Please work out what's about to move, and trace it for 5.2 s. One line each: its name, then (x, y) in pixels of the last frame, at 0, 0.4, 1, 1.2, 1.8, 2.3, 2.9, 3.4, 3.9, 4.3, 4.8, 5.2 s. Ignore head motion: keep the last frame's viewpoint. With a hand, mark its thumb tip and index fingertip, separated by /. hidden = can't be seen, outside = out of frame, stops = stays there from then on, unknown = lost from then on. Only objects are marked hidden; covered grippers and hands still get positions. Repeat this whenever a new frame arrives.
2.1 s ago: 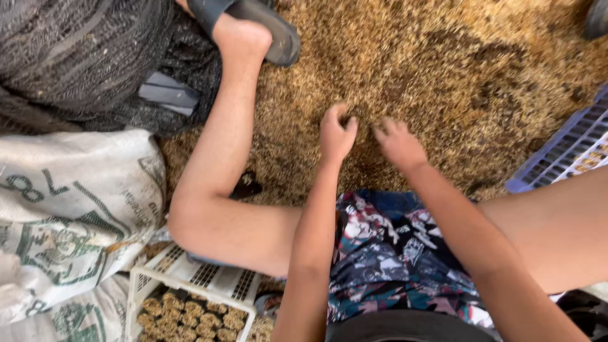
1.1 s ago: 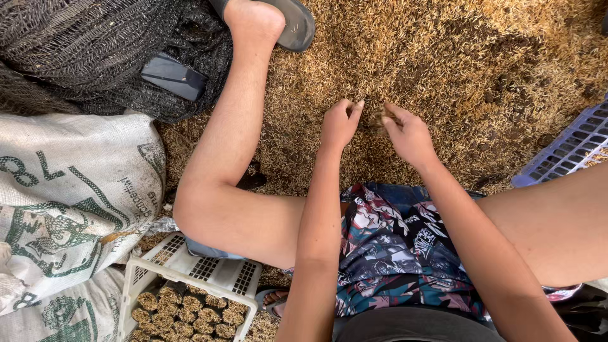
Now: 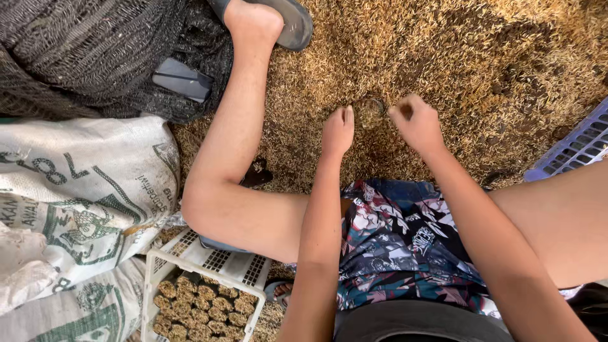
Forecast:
small black planting bag filled with husk mix: (368, 114) (365, 118) (366, 116) (372, 120) (373, 127) (363, 121) (366, 124) (363, 128) (369, 117) (363, 130) (371, 133) (369, 128)
left hand: (350, 109)/(349, 122) (357, 126)/(354, 130) (356, 116)/(344, 121) (376, 111)/(374, 99) (363, 124)/(360, 134) (366, 131)/(361, 134) (367, 116)/(368, 108) (356, 115)/(356, 109) (366, 111)/(370, 107) (363, 122)/(368, 119) (362, 121)/(364, 115) (372, 124)/(365, 116)
right hand: (392, 111)/(399, 111) (366, 127)/(367, 124) (400, 112)/(399, 101) (399, 150)/(386, 127) (383, 136)/(384, 121) (377, 154)/(369, 134) (369, 152)/(365, 127) (379, 144)/(364, 127) (371, 155)/(374, 124) (367, 159)/(362, 132) (414, 108)/(415, 107) (437, 70)/(427, 67)

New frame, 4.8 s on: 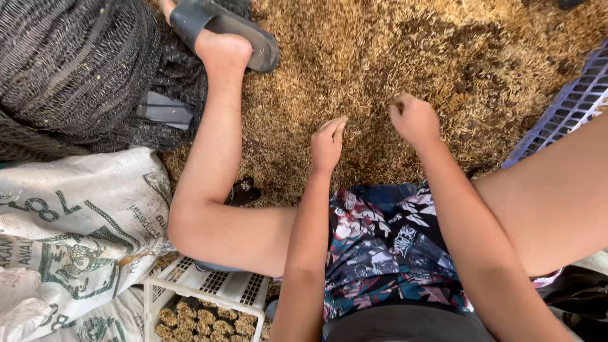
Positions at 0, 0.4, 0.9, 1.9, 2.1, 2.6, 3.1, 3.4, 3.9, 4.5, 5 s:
small black planting bag filled with husk mix: (353, 135) (351, 130) (342, 130) (340, 131) (341, 125) (342, 133) (344, 131) stops
left hand: (342, 124)/(344, 117) (353, 125)/(347, 119) (334, 130)/(328, 130) (335, 128)/(333, 134) (328, 113)/(326, 121) (341, 124)/(340, 118) (336, 120)/(329, 120) (344, 116)/(336, 119) (336, 119)/(333, 124) (328, 120)/(328, 121) (315, 126)/(302, 106)
right hand: (392, 105)/(395, 104) (404, 66)/(396, 64) (375, 140)/(378, 136) (360, 162)/(344, 135) (366, 125)/(367, 109) (372, 143)/(370, 136) (362, 138)/(361, 120) (353, 159)/(355, 128) (359, 134)/(347, 116) (376, 114)/(377, 110) (378, 127)/(378, 123)

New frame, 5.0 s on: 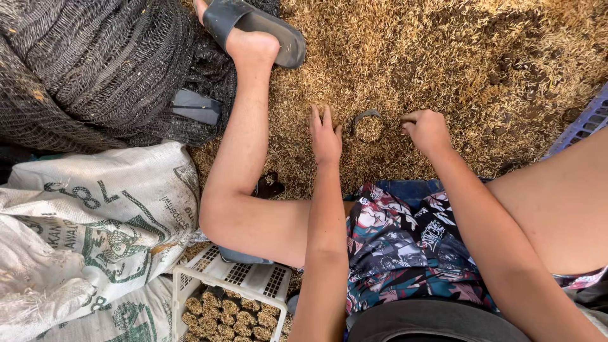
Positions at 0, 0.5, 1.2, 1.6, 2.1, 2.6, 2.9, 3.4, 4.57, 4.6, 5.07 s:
small black planting bag filled with husk mix: (368, 126) (377, 120) (371, 124) (367, 126) (371, 125) (364, 125) (361, 115) outside hidden hidden hidden
left hand: (338, 124)/(326, 104) (359, 121)/(360, 110) (358, 136)/(360, 121) (351, 124)/(352, 115) (361, 126)/(358, 133) (368, 129)/(354, 113) (358, 116)/(348, 109) (299, 116)/(318, 107) (345, 115)/(326, 115) (346, 117)/(325, 116) (338, 119)/(308, 104)
right hand: (402, 125)/(403, 121) (386, 147)/(401, 128) (386, 126)/(381, 114) (381, 148)/(384, 112) (383, 153)/(364, 128) (367, 133)/(377, 116) (368, 118)/(368, 110) outside outside outside outside

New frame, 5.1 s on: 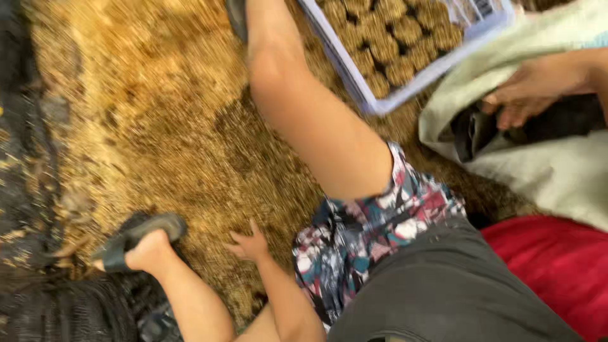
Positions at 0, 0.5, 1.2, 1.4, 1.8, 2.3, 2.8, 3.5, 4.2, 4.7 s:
small black planting bag: hidden hidden hidden (279, 102) (238, 219) (244, 219) (241, 222) (241, 219) (240, 223) (235, 228)
left hand: (253, 223)/(228, 236) (267, 207)/(241, 203) (296, 221)/(293, 221) (276, 212)/(275, 207) (234, 235)/(236, 222) (249, 221)/(245, 214) (243, 227)/(240, 225) (237, 230)/(235, 227) (234, 235)/(234, 231) (234, 239)/(234, 235)
right hand: (491, 101)/(495, 112) (513, 142)/(530, 128) unknown

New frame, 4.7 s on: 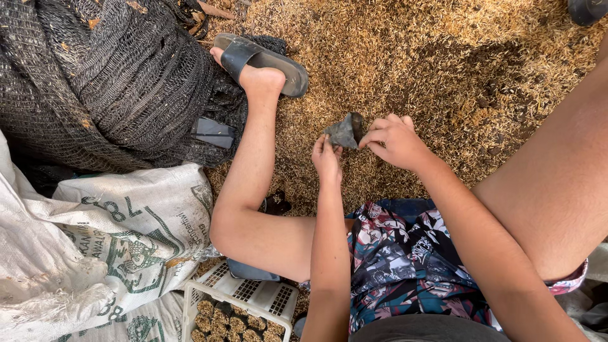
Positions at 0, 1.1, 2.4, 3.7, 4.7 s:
small black planting bag: (345, 131) (363, 152) (380, 132) (342, 132) (343, 130)
left hand: (327, 137)/(330, 133) (346, 144)/(350, 141) (325, 99)/(313, 89) (331, 134)/(332, 125) (329, 134)/(330, 126)
right hand: (370, 149)/(364, 147) (376, 137)/(374, 129) (394, 126)/(397, 121) (439, 4)/outside (358, 68)/(349, 56)

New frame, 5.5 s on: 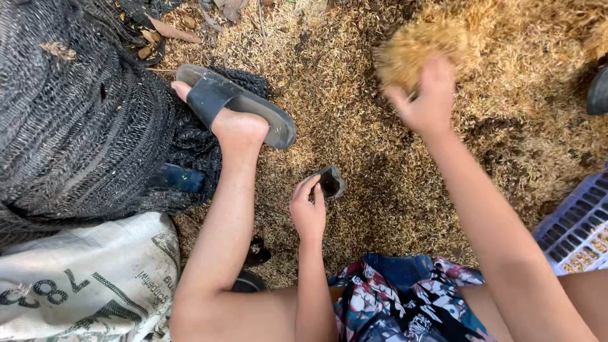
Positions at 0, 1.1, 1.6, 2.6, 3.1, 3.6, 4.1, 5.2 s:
small black planting bag: (330, 182) (326, 187) (325, 189) (312, 173) (323, 177) (328, 187) (332, 195) (364, 194)
left hand: (317, 185)/(316, 175) (313, 190)/(313, 180) (311, 192)/(312, 182) (302, 181)/(299, 169) (310, 184)/(308, 172) (312, 194)/(312, 180) (320, 201)/(319, 187) (364, 201)/(360, 183)
right hand: (393, 87)/(413, 83) (406, 85)/(446, 44) (367, 180)/(366, 159) (343, 77)/(341, 47) (460, 54)/(475, 29) (355, 231)/(343, 197) (370, 150)/(399, 110) (373, 193)/(369, 174)

